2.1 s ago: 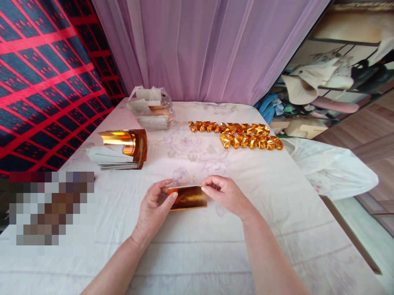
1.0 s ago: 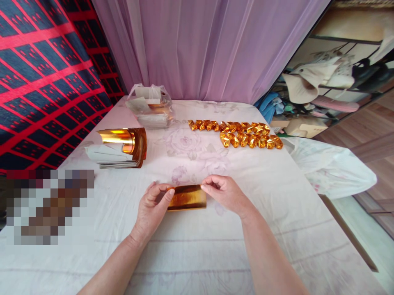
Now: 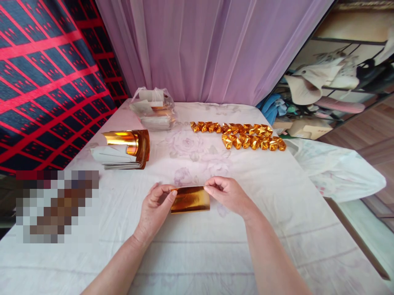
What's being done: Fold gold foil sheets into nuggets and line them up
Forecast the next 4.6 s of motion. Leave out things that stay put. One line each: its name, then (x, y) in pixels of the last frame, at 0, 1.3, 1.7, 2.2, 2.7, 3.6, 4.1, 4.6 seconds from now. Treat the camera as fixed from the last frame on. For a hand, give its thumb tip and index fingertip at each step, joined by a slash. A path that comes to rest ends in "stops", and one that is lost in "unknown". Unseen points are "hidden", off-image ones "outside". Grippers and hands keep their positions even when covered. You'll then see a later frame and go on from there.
left hand: (175, 192)/(174, 193) (175, 193)/(176, 194) (175, 193)/(175, 194) (175, 192)/(175, 194) (174, 192)/(177, 189) (179, 198)/(179, 193) stops
right hand: (206, 188)/(205, 192) (206, 189)/(205, 194) (205, 189)/(204, 194) (205, 188)/(204, 192) (205, 188)/(205, 192) (204, 191)/(197, 194) (194, 196)/(197, 191) (195, 204)/(196, 192)

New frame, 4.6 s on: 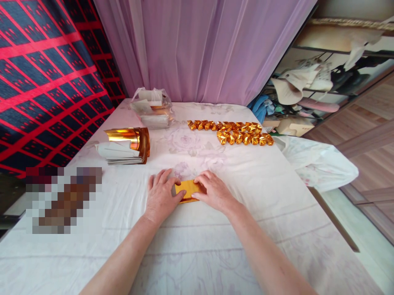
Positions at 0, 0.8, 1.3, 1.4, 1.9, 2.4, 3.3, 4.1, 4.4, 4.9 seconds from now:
right hand: (193, 195)/(194, 184) (203, 199)/(196, 190) (214, 195)/(200, 190) (216, 194)/(201, 188) (198, 191)/(195, 193) (194, 195)/(194, 197) (183, 200)/(192, 194) (190, 200)/(193, 195) (195, 200)/(193, 196) (195, 200)/(194, 197)

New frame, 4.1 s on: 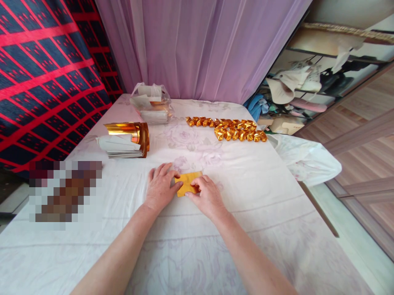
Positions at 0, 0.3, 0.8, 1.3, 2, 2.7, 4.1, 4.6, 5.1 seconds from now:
left hand: (179, 182)/(178, 178) (180, 189)/(178, 179) (178, 195)/(178, 180) (178, 195)/(177, 180) (177, 195)/(178, 180) (176, 194)/(177, 180) (189, 208)/(194, 192) (190, 207)/(195, 192) (179, 210)/(182, 194)
right hand: (189, 192)/(192, 187) (193, 192)/(192, 188) (194, 192)/(193, 189) (196, 193)/(194, 191) (212, 184)/(206, 181) (206, 203)/(201, 192) (194, 208)/(193, 186) (193, 206)/(193, 185) (194, 204)/(194, 184)

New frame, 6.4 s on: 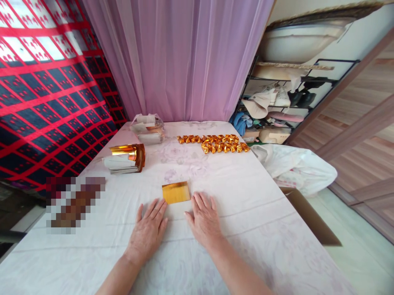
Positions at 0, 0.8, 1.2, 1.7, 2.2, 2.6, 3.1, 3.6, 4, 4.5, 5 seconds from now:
left hand: (165, 219)/(168, 204) (165, 219)/(168, 204) (165, 217)/(167, 204) (166, 216)/(170, 205) (165, 216)/(169, 206) (162, 214)/(167, 206) (172, 205)/(175, 202) (176, 200)/(177, 202) (175, 200)/(176, 199) (176, 200)/(176, 200) (172, 198)/(173, 201)
right hand: (185, 211)/(189, 197) (175, 221)/(174, 205) (174, 221)/(174, 203) (177, 220)/(177, 206) (175, 219)/(172, 209) (184, 215)/(181, 210) (190, 211)/(185, 205) (193, 205)/(187, 199) (192, 201)/(188, 198) (192, 198)/(190, 200) (194, 198)/(192, 199)

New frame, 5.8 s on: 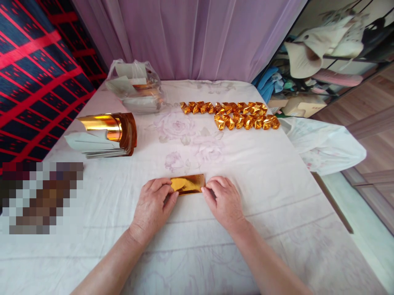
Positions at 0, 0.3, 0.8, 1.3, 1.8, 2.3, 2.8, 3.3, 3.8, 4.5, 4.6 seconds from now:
right hand: (204, 187)/(206, 191) (204, 186)/(206, 191) (204, 185)/(207, 192) (204, 185)/(206, 192) (204, 185)/(207, 192) (204, 185)/(207, 192) (203, 185)/(207, 192) (204, 185)/(207, 192) (206, 186)/(202, 188) (193, 189)/(198, 190) (191, 188)/(198, 189)

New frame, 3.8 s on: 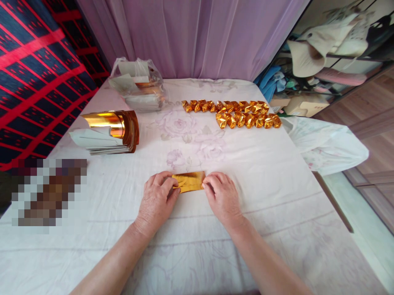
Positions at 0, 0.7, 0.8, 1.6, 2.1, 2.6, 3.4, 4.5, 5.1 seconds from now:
left hand: (175, 187)/(176, 187) (177, 187)/(180, 188) (177, 187)/(180, 188) (176, 187)/(179, 188) (193, 187)/(181, 188) (184, 187)/(180, 187) (171, 189)/(169, 189) (171, 188)/(169, 187) (196, 208)/(198, 189)
right hand: (207, 183)/(203, 185) (194, 186)/(199, 186) (192, 185)/(198, 186) (207, 182)/(207, 185) (206, 182)/(207, 184) (206, 183)/(207, 184) (206, 183)/(207, 184) (202, 203)/(200, 185) (204, 202)/(201, 184)

